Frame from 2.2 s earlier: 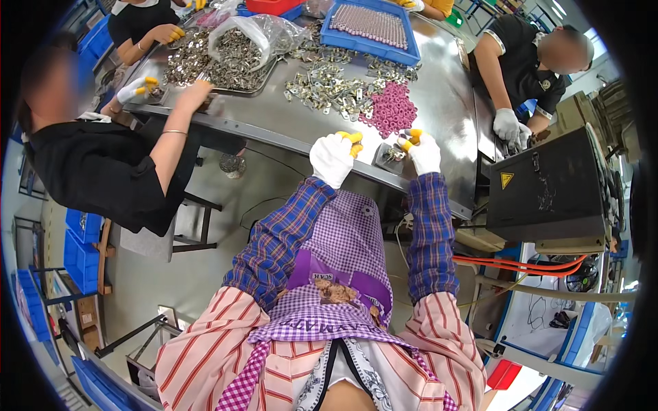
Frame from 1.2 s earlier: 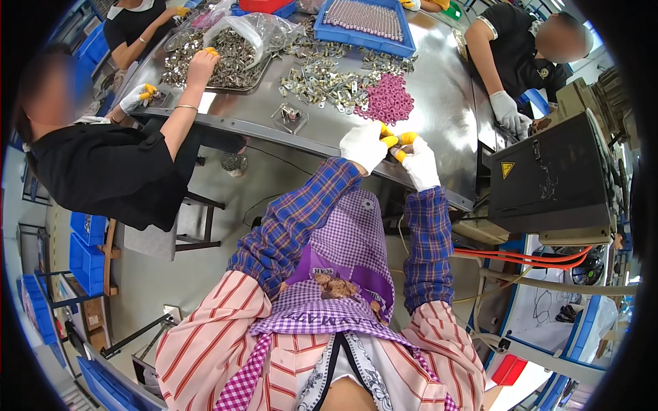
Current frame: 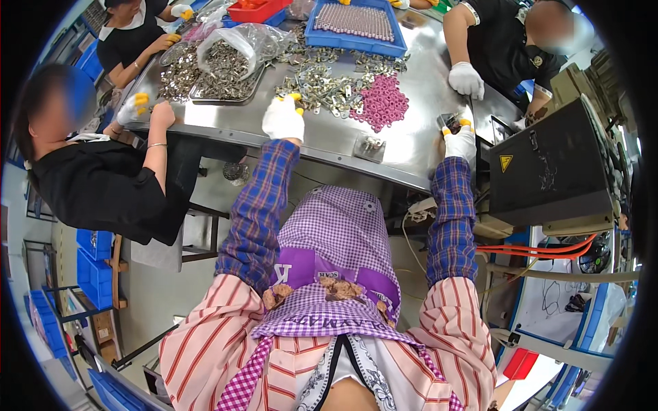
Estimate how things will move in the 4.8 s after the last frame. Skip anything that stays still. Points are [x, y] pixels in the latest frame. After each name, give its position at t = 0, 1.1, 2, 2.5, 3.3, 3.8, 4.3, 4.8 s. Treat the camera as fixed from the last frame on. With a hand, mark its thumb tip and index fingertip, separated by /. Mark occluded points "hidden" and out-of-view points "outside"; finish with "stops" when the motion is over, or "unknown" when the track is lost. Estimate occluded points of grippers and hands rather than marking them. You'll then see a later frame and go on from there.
small square metal assembly jig: [370, 148] [370, 148] [382, 152] [395, 156] [452, 127] [466, 129] hidden hidden
small square metal assembly jig: hidden [273, 123] [273, 123] [273, 123] [334, 137] [386, 150] stops
left hand: [307, 110]/[302, 105] [344, 136]/[341, 130] [355, 133]/[351, 129] [384, 145]/[379, 138] [315, 116]/[311, 113] [330, 109]/[330, 103] [338, 131]/[335, 127] [347, 140]/[340, 134]
right hand: [449, 131]/[460, 129] [407, 127]/[416, 121] [396, 152]/[396, 142] [393, 158]/[395, 142] [450, 133]/[463, 132] [437, 131]/[444, 134] [443, 132]/[455, 131] [453, 135]/[469, 128]

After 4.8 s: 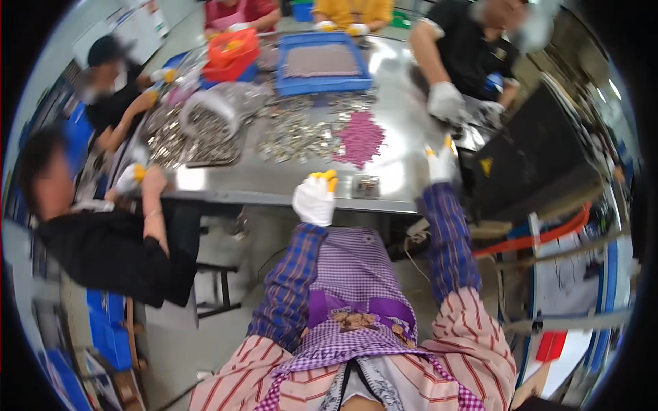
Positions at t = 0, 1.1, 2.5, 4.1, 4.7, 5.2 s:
small square metal assembly jig: hidden hidden [295, 182] [295, 182] [367, 182] [375, 185]
left hand: [330, 183]/[323, 179] [330, 182]/[321, 177] [351, 177]/[349, 171] [328, 184]/[322, 178] [333, 178]/[326, 175] [362, 174]/[359, 172]
right hand: [428, 151]/[441, 139] [372, 183]/[371, 172] [371, 198]/[368, 177] [379, 158]/[386, 149] [378, 182]/[379, 173] [376, 187]/[377, 177]

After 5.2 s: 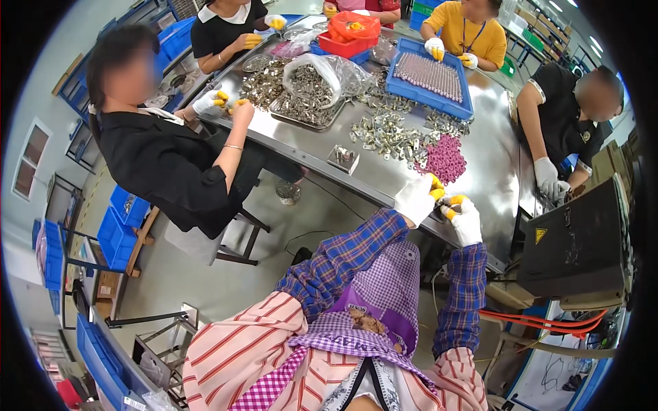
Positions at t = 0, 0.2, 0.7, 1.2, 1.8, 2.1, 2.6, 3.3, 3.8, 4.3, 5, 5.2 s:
small square metal assembly jig: [443, 210] [446, 210] [446, 211] [481, 201] [499, 190] hidden hidden hidden hidden hidden hidden hidden
small square metal assembly jig: [343, 158] [343, 158] [343, 158] [343, 158] [343, 158] [343, 158] [343, 158] [343, 158] [430, 203] [434, 202] [431, 211] [458, 208]
left hand: [438, 194]/[436, 190] [438, 196]/[434, 193] [438, 201]/[434, 195] [367, 133]/[355, 122] [387, 156]/[384, 147] [373, 145]/[369, 140] [394, 183]/[393, 176] [401, 188]/[396, 182] [400, 188]/[396, 179] [425, 188]/[422, 183] [428, 192]/[424, 185] [368, 141]/[361, 130]
right hand: [443, 212]/[447, 203] [443, 211]/[448, 202] [439, 214]/[447, 202] [476, 210]/[487, 202] [493, 197]/[503, 192] [490, 194]/[502, 195] [456, 210]/[464, 207] [454, 181]/[458, 179] [437, 204]/[442, 198] [436, 205]/[437, 198] [431, 217]/[439, 198] [454, 225]/[466, 209]

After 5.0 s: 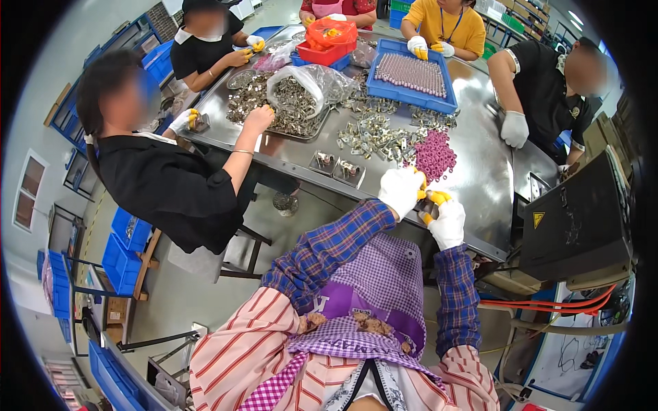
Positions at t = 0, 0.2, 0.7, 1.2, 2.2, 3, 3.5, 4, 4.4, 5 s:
small square metal assembly jig: [426, 209] [452, 203] [492, 185] hidden hidden hidden hidden hidden hidden hidden
small square metal assembly jig: [349, 172] [349, 172] [349, 172] [349, 172] [428, 202] [432, 210] [478, 189] [459, 211] [457, 211] [489, 178]
small square metal assembly jig: [324, 162] [325, 163] [328, 164] [398, 191] [398, 191] [398, 191] [398, 191] [398, 191] [398, 191] [406, 193]
left hand: [421, 190]/[416, 183] [356, 146]/[348, 136] [318, 144]/[309, 148] [380, 162]/[376, 156] [414, 180]/[414, 173] [426, 191]/[427, 182] [380, 182]/[378, 167] [445, 197]/[443, 192] [450, 194]/[448, 190] [395, 181]/[387, 170]
right hand: [427, 215]/[433, 195] [451, 220]/[461, 203] [487, 189]/[499, 187] [465, 187]/[476, 181] [430, 203]/[432, 196] [428, 215]/[434, 201] [473, 200]/[483, 188] [455, 222]/[461, 202] [453, 222]/[462, 203] [487, 183]/[498, 182]

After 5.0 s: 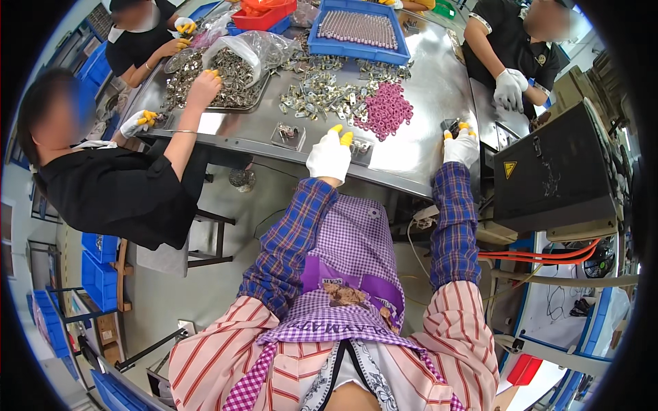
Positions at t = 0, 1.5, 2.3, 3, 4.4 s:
small square metal assembly jig: [360, 151] [377, 157] [377, 157] [380, 157] [460, 135]
left hand: [346, 140]/[337, 130] [344, 142]/[338, 137] [341, 143]/[335, 138] [345, 145]/[338, 138] [230, 116]/[216, 121]
right hand: [449, 133]/[461, 131] [453, 124]/[467, 124] [408, 142]/[413, 139] [387, 158]/[387, 148] [454, 139]/[467, 139]

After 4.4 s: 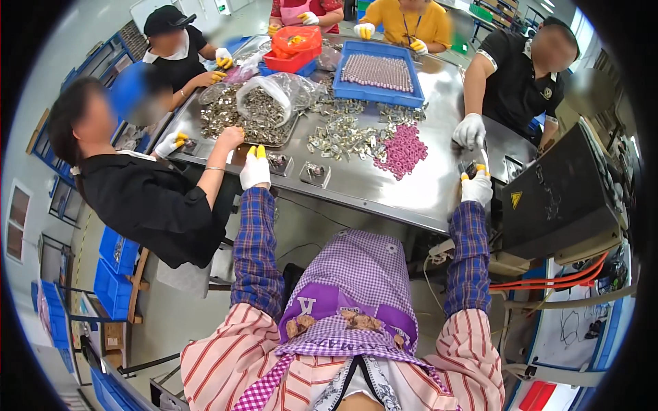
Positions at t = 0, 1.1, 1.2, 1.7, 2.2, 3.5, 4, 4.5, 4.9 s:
small square metal assembly jig: [315, 175] [315, 175] [315, 175] [388, 192] [389, 192] [468, 167] hidden hidden hidden
small square metal assembly jig: [278, 163] [386, 190] stops
left hand: [261, 150]/[247, 154] [337, 168]/[330, 162] [332, 158]/[325, 153] [326, 153]/[319, 148] [380, 175]/[377, 169] [354, 159]/[351, 153] [348, 145]/[345, 142] [367, 176]/[364, 171] [354, 184]/[350, 173]
right hand: [466, 174]/[478, 173] [414, 167]/[418, 162] [415, 166]/[419, 161] [399, 192]/[400, 185] [398, 194]/[398, 186] [463, 174]/[475, 169] [465, 174]/[479, 167] [415, 172]/[419, 167] [404, 181]/[406, 174]

